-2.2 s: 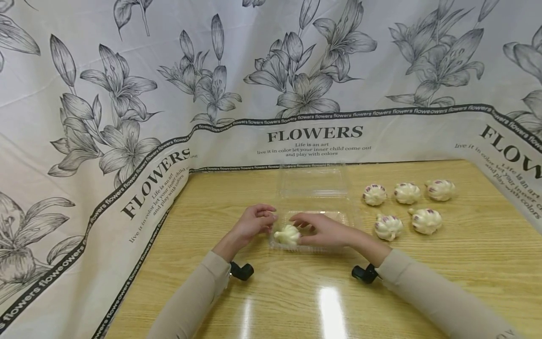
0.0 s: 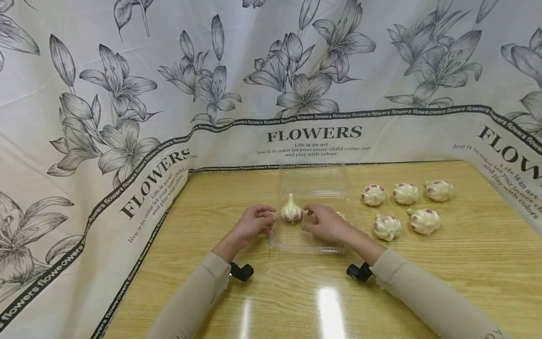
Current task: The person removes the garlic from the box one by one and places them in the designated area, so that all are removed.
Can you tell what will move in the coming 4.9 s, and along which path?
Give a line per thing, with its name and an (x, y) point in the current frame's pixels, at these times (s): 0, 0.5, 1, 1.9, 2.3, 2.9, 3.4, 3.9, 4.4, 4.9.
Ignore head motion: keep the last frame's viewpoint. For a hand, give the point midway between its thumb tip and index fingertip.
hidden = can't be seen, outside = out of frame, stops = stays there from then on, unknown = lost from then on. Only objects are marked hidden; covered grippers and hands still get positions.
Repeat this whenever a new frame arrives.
white garlic bulb with purple streaks: (290, 212) (290, 212) (291, 220) (289, 223) (288, 222) (296, 219) (311, 217) (329, 216) (348, 211) (386, 199)
right hand: (309, 216) (303, 215) (300, 225) (301, 227) (298, 224) (305, 226) (319, 225) (335, 224) (356, 214) (392, 205)

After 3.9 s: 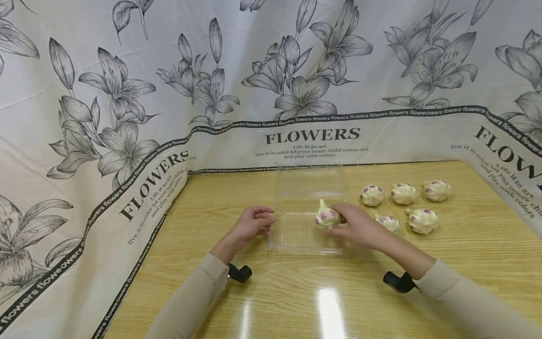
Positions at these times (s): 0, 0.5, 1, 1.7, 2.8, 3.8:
white garlic bulb with purple streaks: (327, 217) (346, 212) (384, 199) (432, 193) (460, 213) (456, 217)
right hand: (334, 225) (354, 215) (390, 206) (440, 195) (467, 212) (461, 213)

